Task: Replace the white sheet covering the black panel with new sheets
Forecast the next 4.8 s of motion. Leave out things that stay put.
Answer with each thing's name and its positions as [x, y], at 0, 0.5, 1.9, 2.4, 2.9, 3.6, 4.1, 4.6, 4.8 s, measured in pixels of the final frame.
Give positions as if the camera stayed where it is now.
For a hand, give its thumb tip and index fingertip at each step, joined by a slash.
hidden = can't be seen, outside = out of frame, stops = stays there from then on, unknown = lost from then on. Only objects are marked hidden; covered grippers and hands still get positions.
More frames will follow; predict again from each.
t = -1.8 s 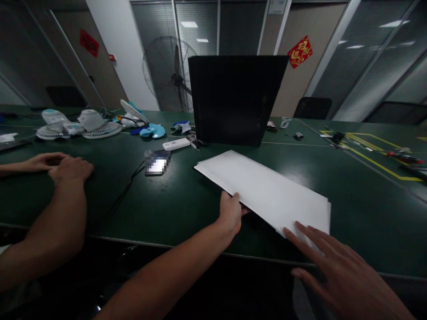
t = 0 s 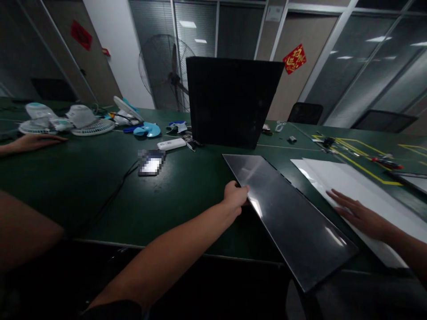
black panel: [284, 209] [217, 186] [223, 209] stops
matte white sheet: [357, 197] [354, 193] [223, 185] [225, 185] [225, 185] hidden hidden hidden hidden
translucent white sheet: hidden hidden [351, 198] [353, 193] [334, 180] [228, 185] stops
translucent white sheet: hidden hidden hidden hidden hidden [350, 198] [350, 198] [350, 191] [350, 189]
left hand: [249, 181]/[246, 183] [226, 211]/[217, 206] [178, 210]/[176, 200] [179, 210]/[176, 198] [178, 210]/[175, 199] [178, 208]/[164, 188] [179, 211]/[176, 199] stops
right hand: [338, 206]/[329, 194] [348, 205]/[348, 209] [276, 203]/[271, 189] [342, 206]/[345, 205] [337, 205]/[336, 199] [264, 209]/[253, 203] [276, 203]/[269, 190] [341, 204]/[349, 203] [349, 207]/[350, 203]

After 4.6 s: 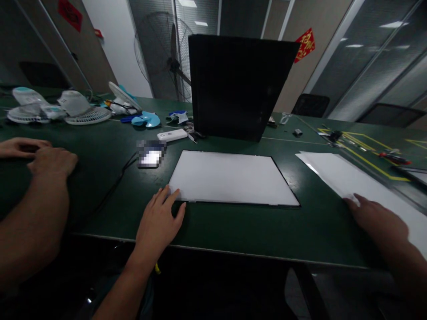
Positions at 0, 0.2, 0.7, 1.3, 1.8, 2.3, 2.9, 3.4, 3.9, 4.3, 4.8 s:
translucent white sheet: [360, 187] [361, 185] [267, 174] [234, 179] [232, 178] [226, 179] stops
glossy white sheet: hidden hidden [364, 195] [364, 195] [364, 195] [313, 176] [275, 161] [240, 179] [234, 178] [231, 177] [229, 178]
right hand: [349, 199]/[356, 198] [358, 203]/[357, 199] [279, 207]/[265, 197] [267, 209]/[257, 195] [284, 200]/[277, 186] unknown

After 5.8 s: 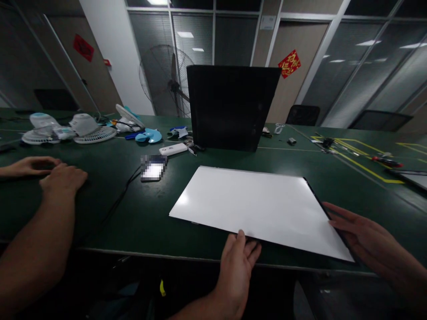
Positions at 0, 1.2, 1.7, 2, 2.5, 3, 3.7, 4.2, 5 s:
black panel: [254, 238] [310, 212] [292, 209] [223, 194] [220, 191] [220, 191] hidden hidden hidden
translucent white sheet: [223, 188] [223, 188] [223, 188] [223, 188] [223, 188] [223, 188] [352, 189] [354, 193] [219, 186]
glossy white sheet: [254, 206] [358, 217] [368, 201] [319, 185] [265, 167] [224, 193] [224, 191] [224, 191] hidden
left hand: [246, 233]/[248, 232] [309, 188]/[301, 187] [262, 184]/[261, 186] [224, 210]/[216, 204] [210, 222]/[211, 209] [191, 219]/[180, 203] [187, 217]/[176, 203] [185, 216]/[173, 202] [186, 214]/[163, 194]
right hand: [328, 222]/[323, 207] [319, 222]/[317, 207] [350, 207]/[346, 205] unknown

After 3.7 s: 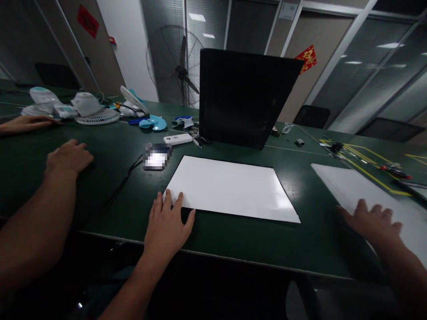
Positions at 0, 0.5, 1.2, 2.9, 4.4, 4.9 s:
translucent white sheet: hidden hidden [373, 210] [347, 193] [231, 184] [229, 182]
translucent white sheet: [367, 197] [367, 202] [228, 182] [229, 188] hidden hidden
left hand: [190, 210]/[180, 194] [189, 208]/[177, 193] [190, 206]/[167, 184] [186, 211]/[182, 200] [185, 207]/[179, 194] [182, 201]/[174, 194]
right hand: [340, 202]/[360, 202] [354, 211]/[353, 213] [266, 215]/[246, 206] [365, 216]/[365, 215] [269, 217]/[258, 204] [270, 217]/[259, 203]

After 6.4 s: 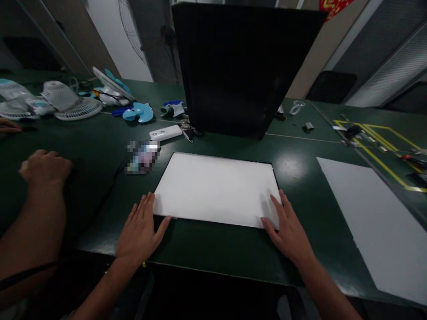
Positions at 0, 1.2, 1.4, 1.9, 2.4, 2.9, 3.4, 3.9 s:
matte white sheet: [374, 213] [372, 209] [363, 204] [282, 173] [218, 190] stops
left hand: [168, 217]/[154, 196] [169, 220]/[155, 198] [170, 219]/[155, 196] [171, 219]/[152, 196] [169, 220]/[152, 195] [164, 219]/[162, 206] [166, 220]/[166, 206] [167, 219]/[162, 200]
right hand: [264, 219]/[272, 194] [345, 234]/[370, 228] [342, 231]/[351, 225] [302, 226]/[301, 210] [262, 229]/[256, 210] [260, 232]/[257, 212] [260, 230]/[255, 212] [269, 220]/[281, 203]

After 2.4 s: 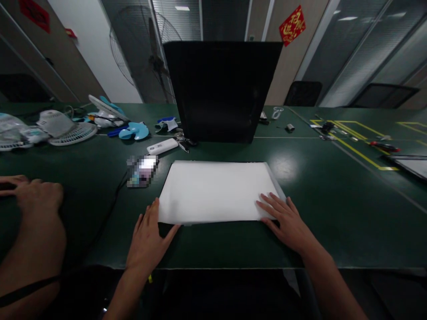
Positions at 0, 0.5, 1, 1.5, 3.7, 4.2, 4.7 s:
black panel: hidden hidden hidden hidden [302, 215] [277, 210] [251, 206]
matte white sheet: [219, 192] [218, 190] [218, 191] [220, 190] [340, 204] [355, 200] hidden
left hand: [176, 223]/[158, 200] [171, 223]/[167, 211] [173, 223]/[172, 211] [174, 223]/[167, 206] [302, 189]/[293, 186] unknown
right hand: [264, 219]/[256, 203] [262, 221]/[257, 204] [263, 220]/[255, 204] [269, 209]/[277, 194] [318, 239]/[310, 217] [329, 222]/[321, 206] unknown

